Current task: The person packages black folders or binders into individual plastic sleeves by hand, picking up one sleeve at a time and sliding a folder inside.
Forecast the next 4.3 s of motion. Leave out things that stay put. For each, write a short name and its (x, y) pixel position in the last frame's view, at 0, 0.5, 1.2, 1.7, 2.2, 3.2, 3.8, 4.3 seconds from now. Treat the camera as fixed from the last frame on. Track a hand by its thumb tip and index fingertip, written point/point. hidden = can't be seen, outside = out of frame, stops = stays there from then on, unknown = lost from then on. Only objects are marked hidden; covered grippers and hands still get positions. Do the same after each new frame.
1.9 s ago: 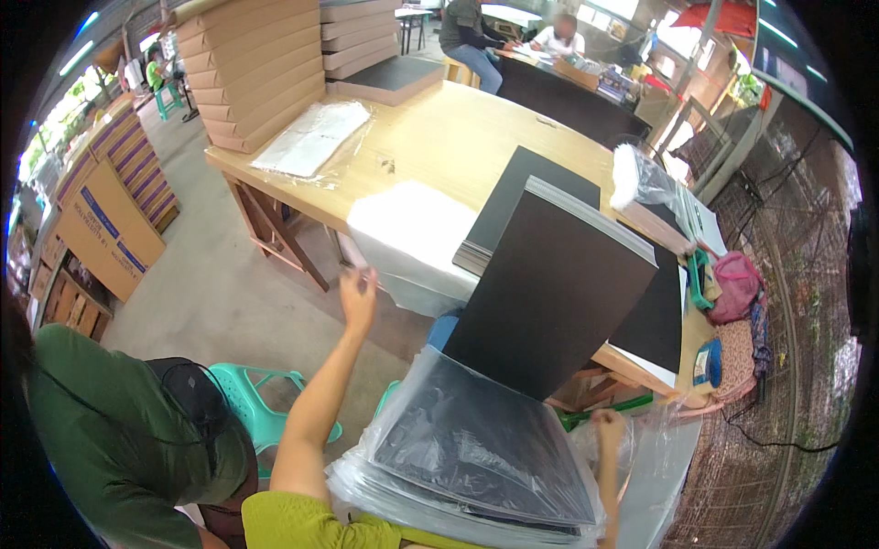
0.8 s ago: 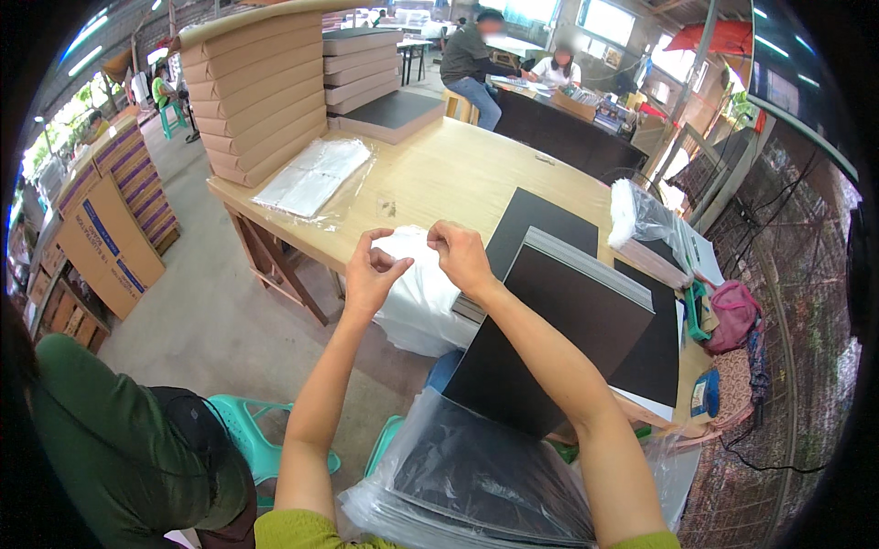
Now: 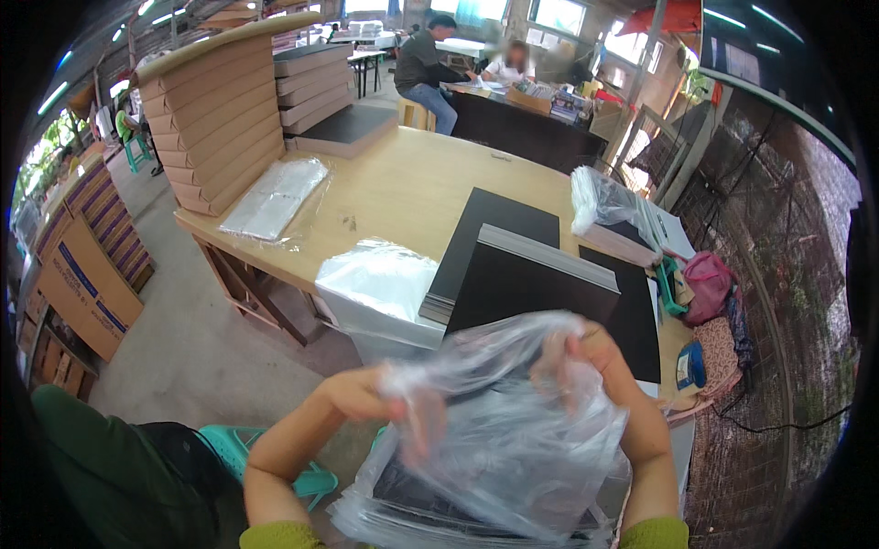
clear plastic sleeve: (505, 412) (497, 382) (556, 307) (542, 347) (508, 419) (481, 467) (476, 480) (483, 467)
black and white folder board: (529, 302) (529, 302) (535, 342) (528, 381) (508, 416) (481, 467) (476, 480) (483, 467)
left hand: (387, 390)/(437, 373) (375, 291)/(397, 313) (473, 277)/(492, 248) (464, 314)/(470, 326) (427, 382)/(426, 391) (420, 387)/(414, 386) (413, 384)/(413, 384) (383, 356)/(379, 354)
right hand: (591, 371)/(569, 385) (606, 416)/(594, 411) (637, 325)/(636, 303) (631, 352)/(624, 358) (572, 428)/(561, 425) (546, 441)/(543, 433) (564, 431)/(550, 430) (582, 457)/(578, 462)

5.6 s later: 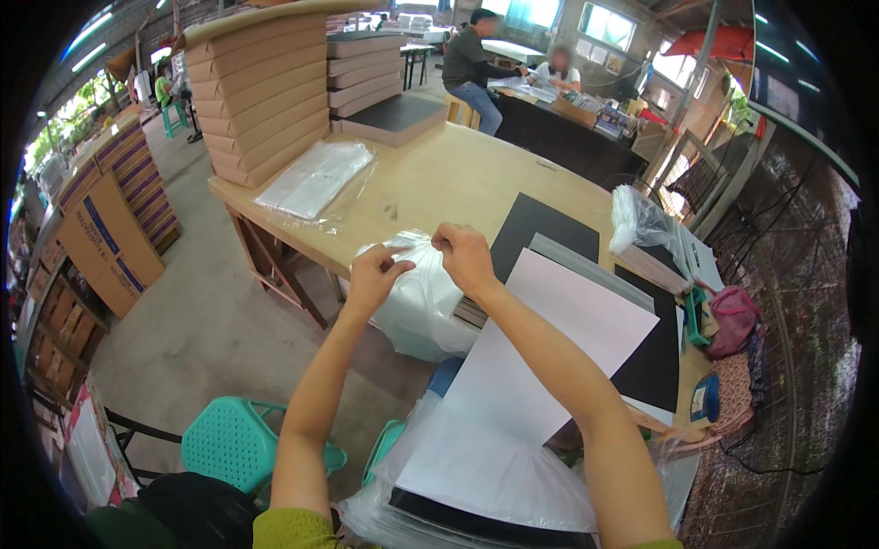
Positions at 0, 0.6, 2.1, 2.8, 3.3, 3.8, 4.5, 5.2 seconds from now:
clear plastic sleeve: (419, 281) (505, 375) (606, 325) (506, 461) (483, 481) (493, 474) stops
black and white folder board: (549, 346) (549, 346) (568, 365) (503, 461) (482, 480) (493, 474) stops
left hand: (409, 261)/(403, 248) (410, 362)/(431, 358) (512, 288)/(505, 292) (446, 384)/(440, 393) (443, 385)/(436, 390) (430, 361)/(427, 364) (363, 267)/(360, 262) (397, 272)/(393, 267)
right hand: (439, 243)/(435, 240) (613, 400)/(592, 410) (660, 351)/(656, 353) (560, 454)/(558, 454) (550, 459)/(551, 451) (571, 443)/(560, 442) (622, 417)/(621, 417) (433, 270)/(432, 259)

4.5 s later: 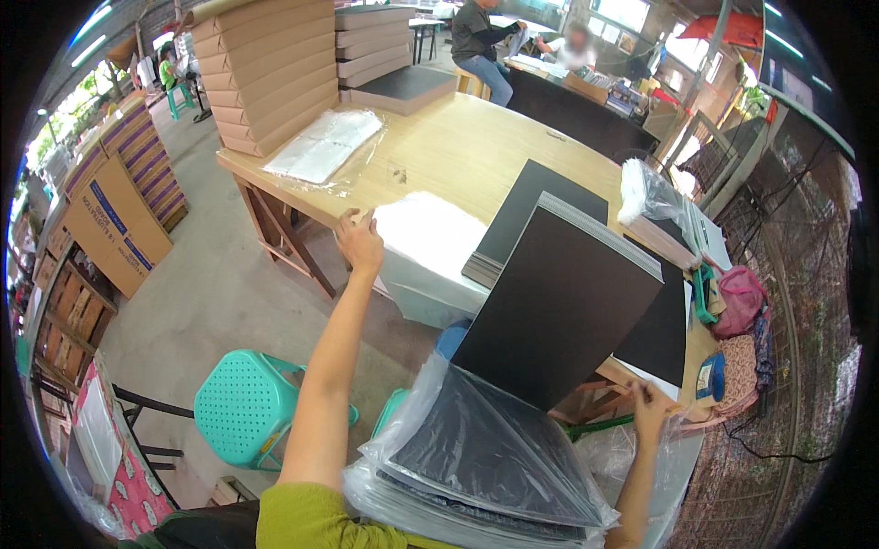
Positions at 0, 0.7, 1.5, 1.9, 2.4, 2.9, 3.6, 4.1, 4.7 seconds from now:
clear plastic sleeve: (426, 250) (431, 243) (429, 237) (433, 248) (501, 317) (530, 348) (578, 322) (590, 274) (595, 285)
black and white folder board: (552, 305) (552, 305) (552, 305) (552, 305) (552, 305) (552, 305) (552, 305) (551, 320) (551, 329)
left hand: (376, 227)/(372, 223) (409, 227)/(406, 221) (429, 220)/(419, 186) (437, 231)/(447, 239) (419, 324)/(436, 326) (459, 275)/(492, 295) (516, 283)/(510, 276) (522, 235)/(536, 198) (525, 237)/(536, 232)
right hand: (630, 388)/(628, 388) (445, 226)/(444, 215) (440, 218)/(439, 210) (451, 205)/(447, 199) (604, 351)/(581, 363) (630, 384)/(615, 378) (660, 371)/(665, 376) (663, 308)/(673, 290) (666, 319)/(666, 313)

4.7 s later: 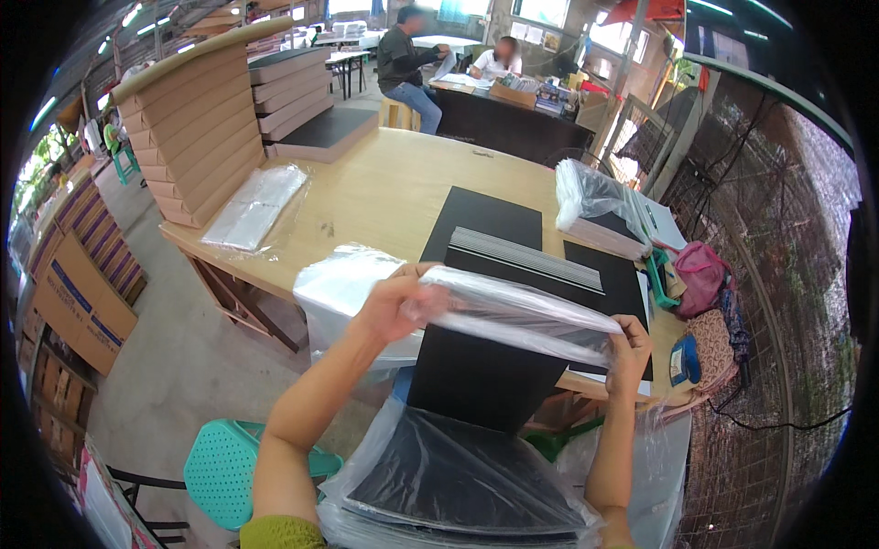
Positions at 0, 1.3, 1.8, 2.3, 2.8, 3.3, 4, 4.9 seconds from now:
clear plastic sleeve: (519, 316) (496, 410) (464, 467) (461, 473) (459, 481) (458, 477) (466, 460) (466, 460)
black and white folder board: (494, 357) (498, 404) (464, 466) (461, 472) (459, 480) (459, 477) (466, 460) (466, 460)
left hand: (429, 288)/(441, 279) (408, 380)/(414, 382) (403, 394)/(406, 405) (391, 408)/(391, 402) (400, 394)/(395, 397) (391, 386)/(396, 385) (337, 332)/(333, 326) (306, 285)/(299, 280)
right hand: (608, 328)/(607, 322) (566, 411)/(551, 409) (533, 459)/(531, 452) (526, 458)/(527, 443) (541, 429)/(535, 430) (539, 437)/(520, 442) (550, 452)/(550, 454) (352, 286)/(353, 281)

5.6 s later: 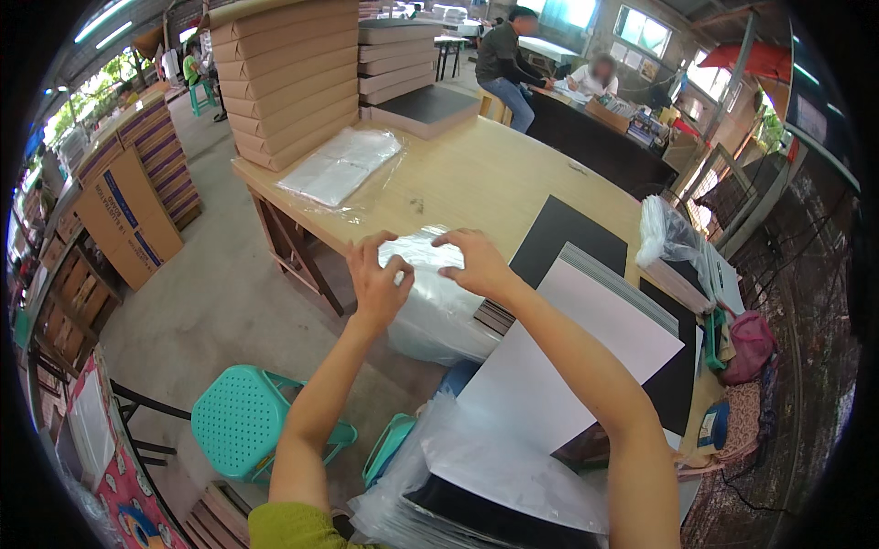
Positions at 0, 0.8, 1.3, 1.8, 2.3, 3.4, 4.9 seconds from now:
clear plastic sleeve: (429, 281) (433, 287) (452, 319) (552, 416) (573, 400) (593, 375) (463, 486)
black and white folder board: (566, 357) (566, 357) (566, 357) (566, 357) (566, 357) (551, 387) (458, 484)
left hand: (408, 274)/(405, 273) (435, 264)/(424, 237) (451, 327)/(450, 337) (430, 297)/(479, 312) (472, 260)/(499, 295) (503, 327)/(506, 330) (446, 382)/(444, 382)
right hand: (442, 269)/(442, 254) (454, 248)/(451, 246) (461, 300)/(458, 298) (643, 426)/(621, 421) (621, 460)/(617, 456) (653, 402)/(644, 399) (555, 457)/(549, 460)

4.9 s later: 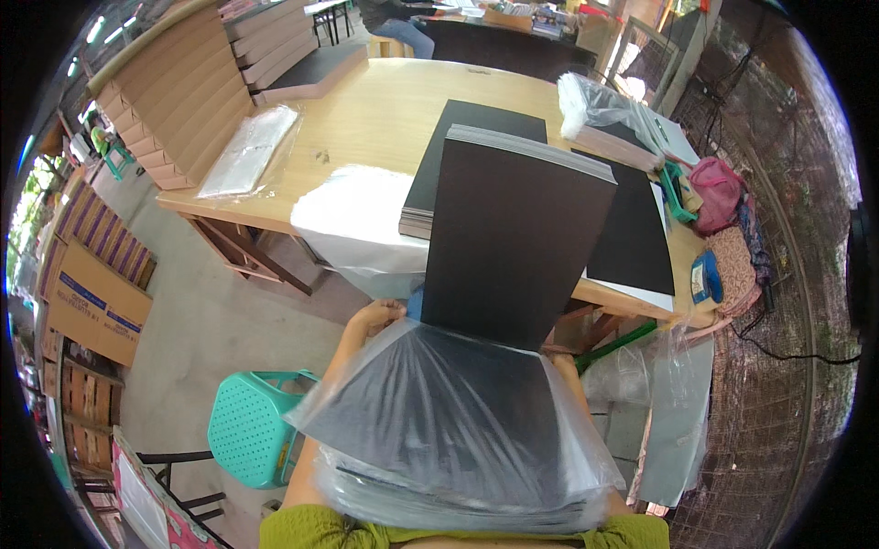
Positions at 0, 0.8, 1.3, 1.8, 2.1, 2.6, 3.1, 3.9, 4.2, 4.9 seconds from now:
clear plastic sleeve: (453, 409) (472, 410) (473, 391) stops
clear plastic sleeve: (357, 222) (357, 222) (357, 222) (357, 222) (347, 219) (355, 219) (373, 289) (466, 277) (504, 261) (519, 231)
black and white folder board: (453, 409) (472, 411) (473, 391) stops
black and white folder board: (508, 244) (508, 244) (508, 244) (508, 244) (508, 244) (508, 244) (508, 244) (508, 244) (508, 244) (500, 275)
left hand: (406, 311)/(405, 312) (411, 327)/(422, 331) (383, 305)/(386, 303) (298, 221)/(295, 220) (307, 211)/(295, 207) (328, 200)/(309, 181) (306, 263)/(338, 271) (322, 193)/(329, 238) (401, 229)/(403, 233) (415, 207)/(404, 214)
right hand: (545, 352)/(540, 357) (550, 349)/(538, 353) (564, 383)/(556, 391) (550, 242)/(554, 232) (357, 206)/(349, 188) (347, 172)/(344, 171) (389, 268)/(396, 290) (616, 306)/(590, 325) (618, 266)/(620, 275) (640, 232)/(640, 229)

